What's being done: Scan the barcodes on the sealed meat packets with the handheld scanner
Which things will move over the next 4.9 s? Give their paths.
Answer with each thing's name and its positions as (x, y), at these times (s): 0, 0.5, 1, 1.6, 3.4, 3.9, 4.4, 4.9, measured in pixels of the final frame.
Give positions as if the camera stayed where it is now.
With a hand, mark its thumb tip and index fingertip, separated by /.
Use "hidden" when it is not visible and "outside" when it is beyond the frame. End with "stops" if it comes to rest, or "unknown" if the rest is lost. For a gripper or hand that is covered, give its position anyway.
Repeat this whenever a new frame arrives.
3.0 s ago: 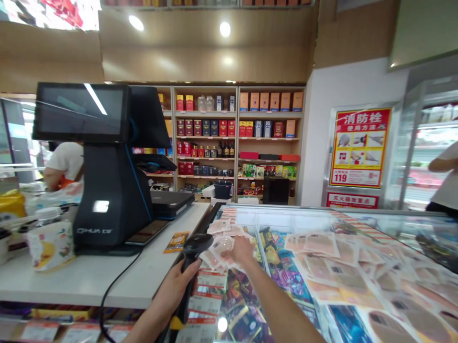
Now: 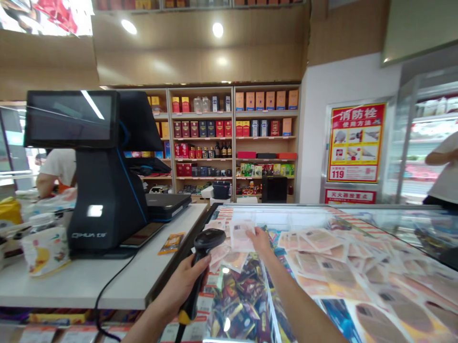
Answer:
black handheld barcode scanner: (202, 258) (224, 262) (226, 260) (233, 254) (187, 266) (216, 259) (222, 261) (235, 256)
sealed meat packet: (243, 236) (257, 234) (270, 231) (317, 235) (318, 239) (318, 239) (318, 239) hidden
sealed meat packet: hidden hidden hidden hidden (246, 255) (266, 234) (270, 229) (311, 228)
left hand: (211, 255)/(209, 271) (233, 264)/(230, 279) (235, 260)/(232, 276) (242, 256)/(238, 268) (197, 267)/(192, 285) (227, 263)/(221, 280) (234, 263)/(232, 274) (245, 256)/(240, 269)

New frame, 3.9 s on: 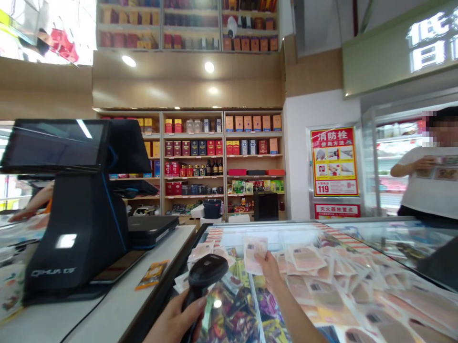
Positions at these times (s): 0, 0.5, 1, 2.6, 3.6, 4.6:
black handheld barcode scanner: (198, 290) (204, 290) (219, 284) (156, 287) (156, 302) (210, 286)
sealed meat packet: (255, 256) (259, 251) (298, 247) (310, 264) stops
sealed meat packet: hidden hidden hidden hidden (218, 273) (250, 255)
left hand: (209, 293)/(203, 314) (216, 292)/(215, 306) (229, 284)/(224, 299) (164, 287)/(161, 307) (168, 294)/(162, 316) (220, 288)/(215, 303)
right hand: (257, 255)/(257, 249) (260, 249)/(260, 247) (300, 243)/(304, 245) (201, 264)/(206, 252) (206, 276)/(217, 268) (257, 238)/(256, 241)

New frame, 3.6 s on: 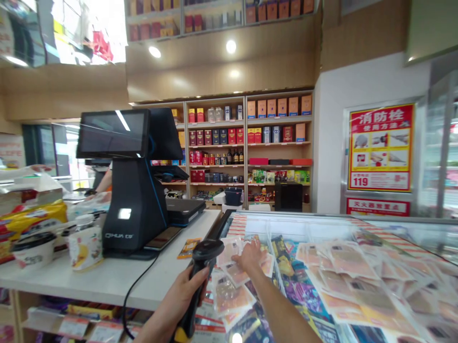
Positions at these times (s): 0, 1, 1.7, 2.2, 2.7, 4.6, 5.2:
black handheld barcode scanner: (200, 270) (249, 264) (242, 259) (232, 259) (221, 266) (255, 263) (233, 259)
sealed meat packet: (247, 253) (279, 241) (296, 238) (290, 244) (290, 245) hidden hidden
left hand: (210, 265)/(206, 282) (261, 268)/(254, 280) (252, 261)/(247, 276) (240, 261)/(235, 277) (230, 267)/(226, 284) (265, 266)/(261, 279) (242, 260)/(237, 272)
right hand: (235, 254)/(245, 249) (288, 226)/(285, 229) (311, 229)/(305, 226) (303, 243)/(301, 243) (259, 248)/(264, 244) (292, 241)/(290, 240) (296, 240)/(298, 230)

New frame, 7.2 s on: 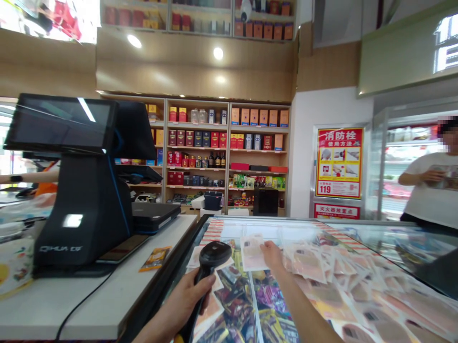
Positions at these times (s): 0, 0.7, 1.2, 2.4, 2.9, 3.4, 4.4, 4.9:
black handheld barcode scanner: (206, 272) (218, 266) (205, 263) (166, 272) (178, 276) (205, 270) (202, 266) (184, 270)
sealed meat packet: (253, 253) (253, 244) (261, 241) (267, 252) (267, 252) hidden hidden hidden
sealed meat packet: hidden hidden hidden (222, 253) (241, 246) (249, 247) (264, 248) (265, 252)
left hand: (218, 271)/(211, 287) (228, 268)/(221, 283) (215, 263)/(209, 278) (175, 274)/(171, 291) (188, 275)/(185, 290) (216, 271)/(210, 286) (213, 263)/(206, 278) (195, 266)/(190, 283)
right hand: (264, 245)/(262, 247) (265, 239)/(262, 241) (270, 235)/(270, 234) (217, 268)/(225, 259) (249, 245)/(249, 245) unknown

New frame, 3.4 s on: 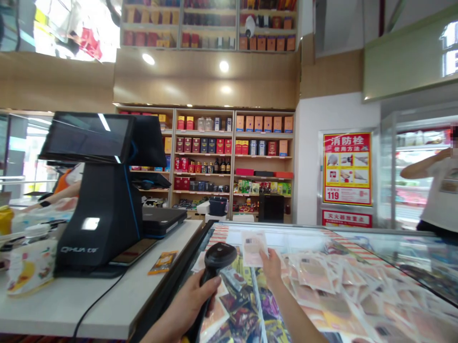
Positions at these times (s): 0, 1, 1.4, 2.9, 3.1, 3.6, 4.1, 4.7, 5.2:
black handheld barcode scanner: (212, 273) (209, 270) (192, 273) (215, 275) (231, 278) (230, 291) (231, 287) (234, 284) (211, 274)
sealed meat packet: (254, 253) (269, 255) (270, 259) hidden hidden hidden hidden hidden hidden
sealed meat packet: hidden hidden hidden (253, 246) (266, 246) (269, 250) (269, 248) (269, 247) (272, 251)
left hand: (222, 275)/(216, 290) (218, 267)/(212, 282) (202, 270)/(197, 286) (225, 276)/(220, 293) (240, 282)/(234, 300) (241, 297)/(236, 312) (240, 290)/(235, 308) (243, 287)/(239, 301) (220, 276)/(214, 291)

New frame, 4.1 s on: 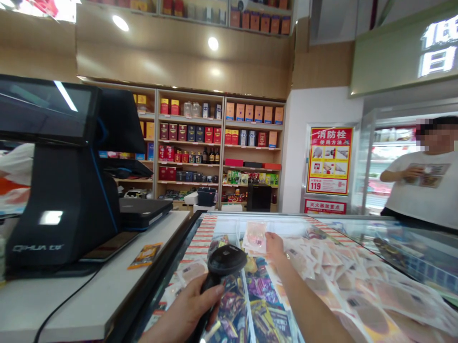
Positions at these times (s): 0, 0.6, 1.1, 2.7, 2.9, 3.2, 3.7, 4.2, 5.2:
black handheld barcode scanner: (217, 279) (221, 276) (196, 267) (120, 308) (125, 301) (159, 276) (199, 271) (191, 267) (136, 296)
sealed meat packet: (256, 237) (256, 235) (259, 240) (259, 246) (259, 246) (259, 246) hidden hidden hidden
sealed meat packet: hidden hidden hidden (191, 267) (182, 290) (219, 246) (246, 238) (258, 240) (260, 246)
sealed meat packet: (195, 308) (195, 308) (195, 308) (195, 308) (195, 308) (195, 308) (195, 308) (195, 308) (201, 280)
left hand: (226, 282)/(221, 300) (229, 278)/(226, 292) (206, 268)/(199, 283) (133, 299)/(126, 323) (141, 296)/(133, 320) (171, 278)/(165, 298) (208, 273)/(205, 289) (201, 267)/(194, 287) (148, 291)/(139, 319)

